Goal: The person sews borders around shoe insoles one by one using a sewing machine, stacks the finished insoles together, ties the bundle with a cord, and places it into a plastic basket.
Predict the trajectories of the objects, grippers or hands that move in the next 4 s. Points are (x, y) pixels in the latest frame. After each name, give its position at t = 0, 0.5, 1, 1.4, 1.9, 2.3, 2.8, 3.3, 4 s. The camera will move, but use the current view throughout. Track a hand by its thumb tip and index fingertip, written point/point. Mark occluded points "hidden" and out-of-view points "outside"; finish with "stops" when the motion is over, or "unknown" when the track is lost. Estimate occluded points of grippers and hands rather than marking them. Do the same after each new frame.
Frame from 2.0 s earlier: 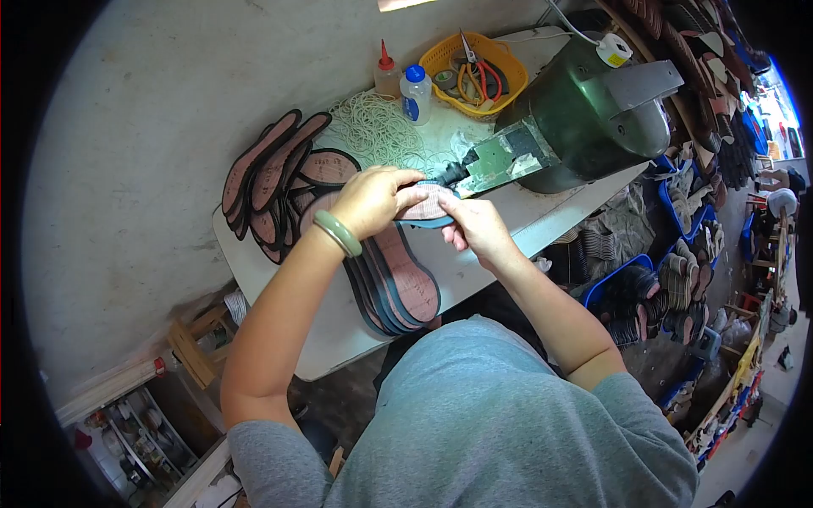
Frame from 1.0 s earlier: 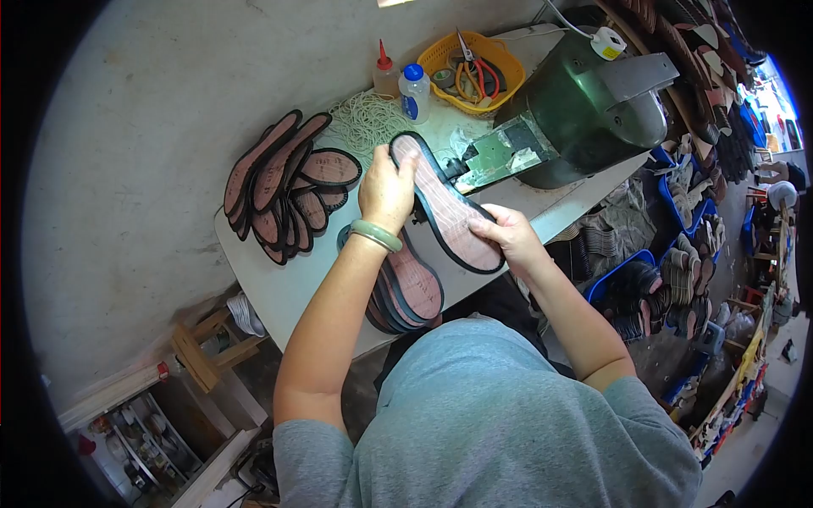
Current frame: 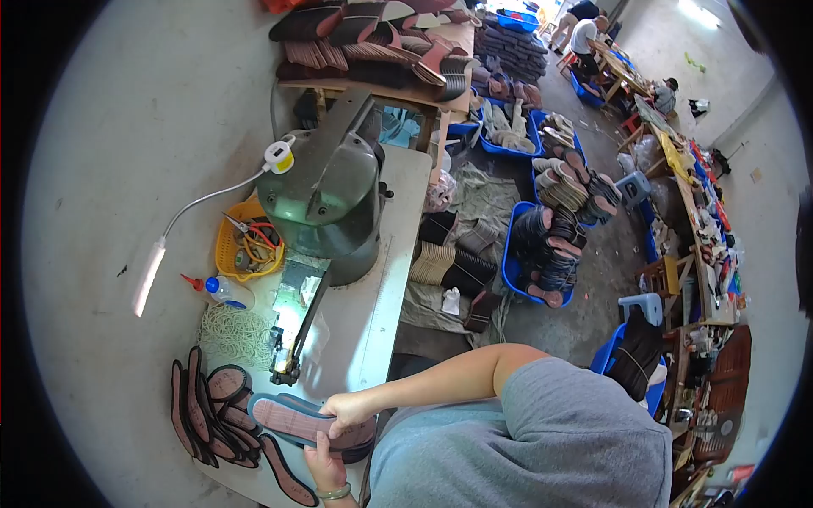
pink insole with dark border: (309, 422) (267, 392) (266, 365) (257, 371) (279, 393) (305, 384) (289, 368) (266, 363) (273, 395)
left hand: (317, 433)/(320, 421) (270, 393)/(268, 385) (253, 361)/(265, 358) (271, 367)/(257, 346) (272, 371)/(263, 363) (279, 366)/(262, 371) (249, 358)/(246, 370) (229, 343)/(207, 359) (267, 369)/(259, 357)
right hand: (336, 439)/(320, 430) (289, 398)/(272, 378) (310, 385)/(318, 395) (287, 373)/(298, 387) (280, 359)/(300, 371) (329, 393)/(333, 397) (299, 361)/(304, 360) (303, 363)/(312, 379) (284, 359)/(294, 373)

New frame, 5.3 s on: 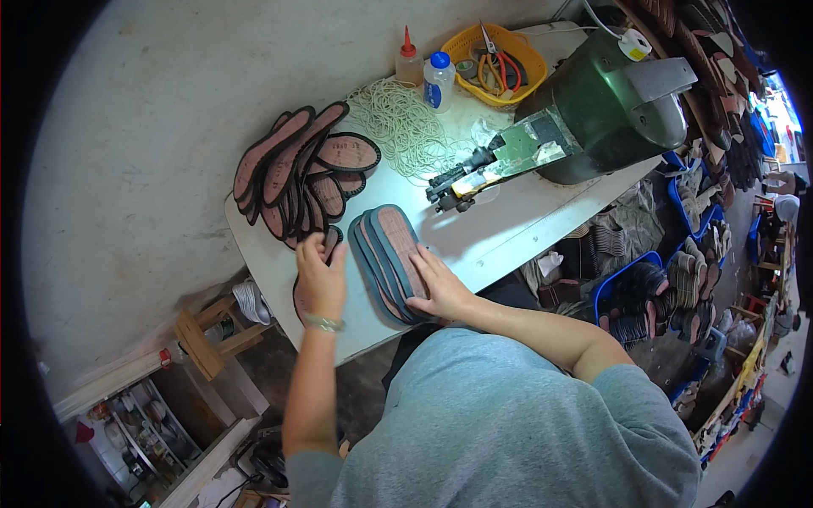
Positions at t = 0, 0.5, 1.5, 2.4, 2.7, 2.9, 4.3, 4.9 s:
pink insole with dark border: (403, 258) (413, 241) (453, 171) (425, 203) (450, 231) (469, 223) (410, 177) (471, 240)
left hand: (344, 245)/(320, 237) (427, 266)/(436, 258) (437, 156)/(439, 163) (443, 184)/(437, 166) (457, 190)/(439, 171) (462, 184)/(425, 171) (450, 171)/(446, 157) (459, 185)/(437, 169)
right hand: (409, 303)/(413, 254) (431, 290)/(425, 259) (487, 229)/(475, 239) (471, 185)/(471, 209) (475, 225)/(470, 240) (478, 249)/(471, 256) (470, 181)/(465, 209) (487, 272)/(476, 254)

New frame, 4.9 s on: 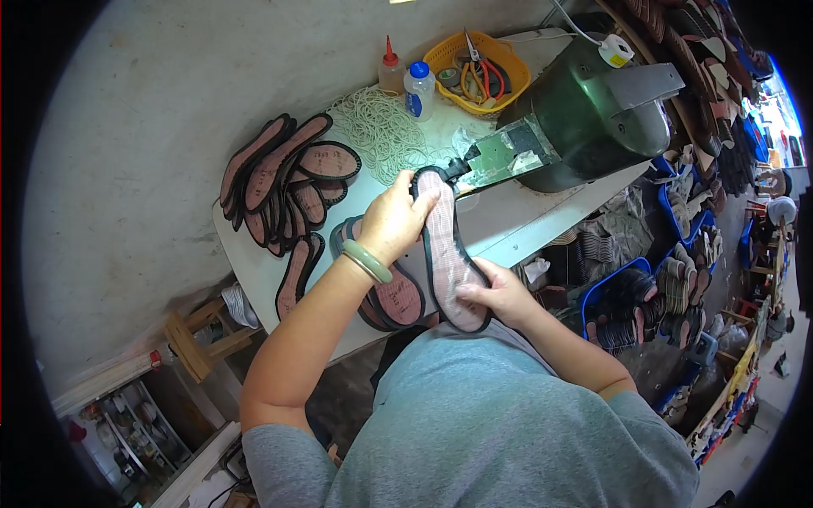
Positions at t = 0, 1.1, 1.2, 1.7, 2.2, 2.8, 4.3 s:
pink insole with dark border: (446, 249) (310, 278) stops
pink insole with dark border: (389, 282) (363, 277) (366, 273) (356, 265) (393, 238) (430, 188) (438, 233)
pink insole with dark border: hidden hidden hidden (379, 257) (392, 270) stops
left hand: (432, 195)/(413, 180) (366, 284)/(373, 283) (372, 287)/(375, 277) (359, 290)/(360, 269) (411, 250)/(421, 246) (423, 171)/(422, 171) (438, 191)/(400, 175)
right hand: (459, 282)/(449, 263) (392, 326)/(384, 271) (397, 312)/(390, 255) (386, 242)/(371, 260) (418, 265)/(419, 233) (475, 206)/(471, 192) (449, 263)/(444, 263)

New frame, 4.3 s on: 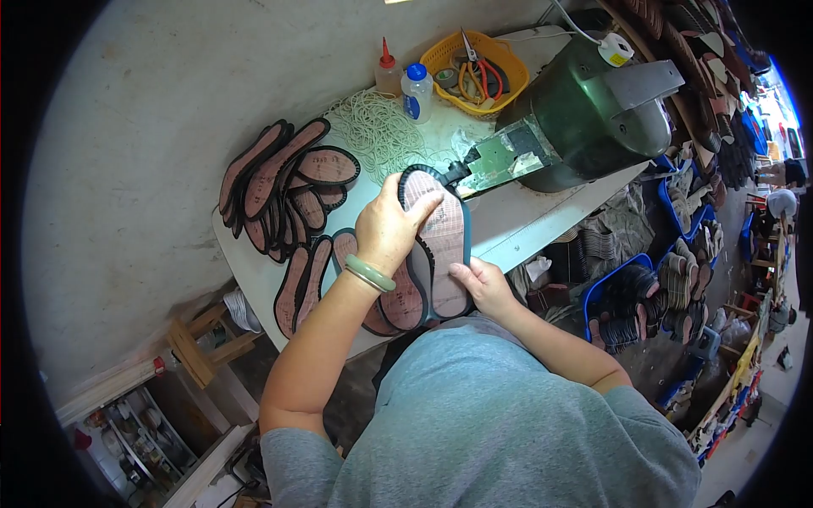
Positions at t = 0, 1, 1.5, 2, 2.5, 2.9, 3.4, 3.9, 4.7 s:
pink insole with dark border: (440, 239) (424, 190) (384, 204) (449, 251) (437, 208) (295, 279) (310, 285) stops
pink insole with dark border: (399, 284) (399, 284) (399, 284) (399, 284) (399, 284) (394, 275) (376, 294) (383, 271) (414, 190)
left hand: (438, 196)/(399, 180) (417, 153)/(373, 126) (427, 188)/(421, 174) (436, 197)/(414, 184) (417, 145)/(396, 138) (325, 238)/(308, 225) (320, 231)/(342, 239) (400, 263)/(415, 263) (408, 174)/(408, 180)
right hand: (451, 268)/(446, 267) (455, 221)/(443, 243) (443, 196)/(435, 223) (465, 281)/(454, 270) (463, 224)/(453, 219) (410, 279)/(419, 264) (415, 301)/(409, 296) (411, 281)/(416, 242) (450, 242)/(440, 253)

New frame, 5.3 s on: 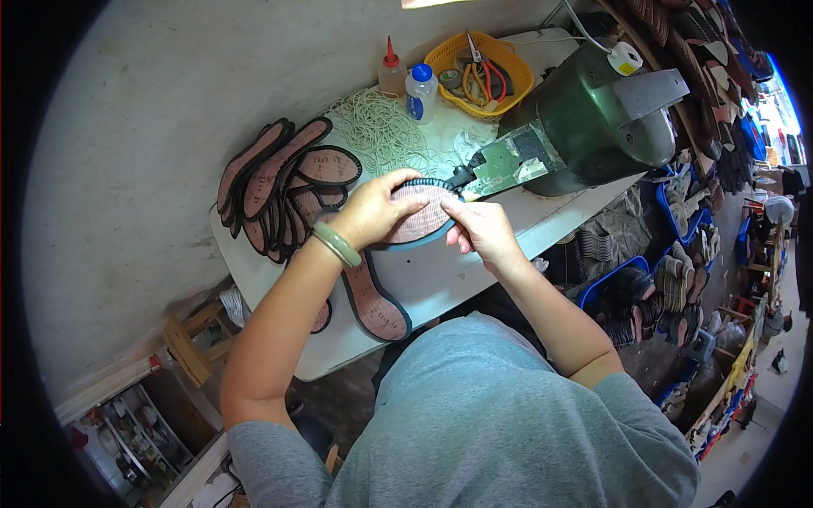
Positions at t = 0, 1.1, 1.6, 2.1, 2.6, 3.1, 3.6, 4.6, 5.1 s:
pink insole with dark border: (394, 218) (446, 217) (424, 186) (387, 184) (408, 259) (455, 237) (329, 278) (345, 281) (345, 281)
pink insole with dark border: (370, 291) (370, 291) (370, 291) (370, 291) (370, 291) (370, 291) (370, 291) (393, 263) (420, 219)
left hand: (423, 203)/(419, 182) (408, 165)/(382, 178) (384, 133)/(342, 137) (426, 187)/(424, 174) (428, 205)/(419, 182) (433, 175)/(402, 164) (336, 228)/(325, 211) (401, 274)/(414, 258) (422, 213)/(416, 201)
right hand: (446, 202)/(445, 226) (479, 230)/(478, 241) (471, 239)/(458, 258) (449, 204)/(444, 227) (449, 239)/(437, 250) (480, 260)/(469, 251) (402, 291)/(404, 280) (409, 294)/(400, 282) (441, 245)/(439, 213)

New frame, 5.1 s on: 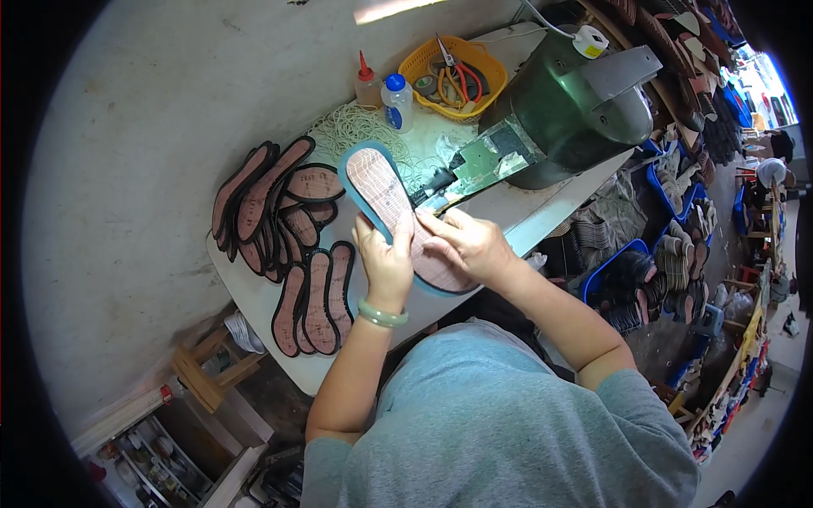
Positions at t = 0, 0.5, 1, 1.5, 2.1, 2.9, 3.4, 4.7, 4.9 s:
pink insole with dark border: (404, 224) (412, 202) (374, 204) (419, 254) (432, 227) (390, 201) (403, 211) (420, 226) (403, 260)
left hand: (407, 218)/(400, 208) (393, 176)/(405, 193) (413, 198)/(411, 177) (424, 215)/(406, 196) (397, 185)/(370, 196) (420, 203)/(404, 189) (406, 202)/(407, 194) (381, 173)/(378, 173) (385, 203)/(379, 184)
right hand: (428, 247)/(422, 216) (446, 248)/(437, 264) (429, 211)/(428, 235) (442, 230)/(443, 248) (458, 238)/(456, 227) (441, 223)/(436, 240) (435, 200)/(435, 224) (450, 234)/(448, 234) (416, 280)/(418, 264)

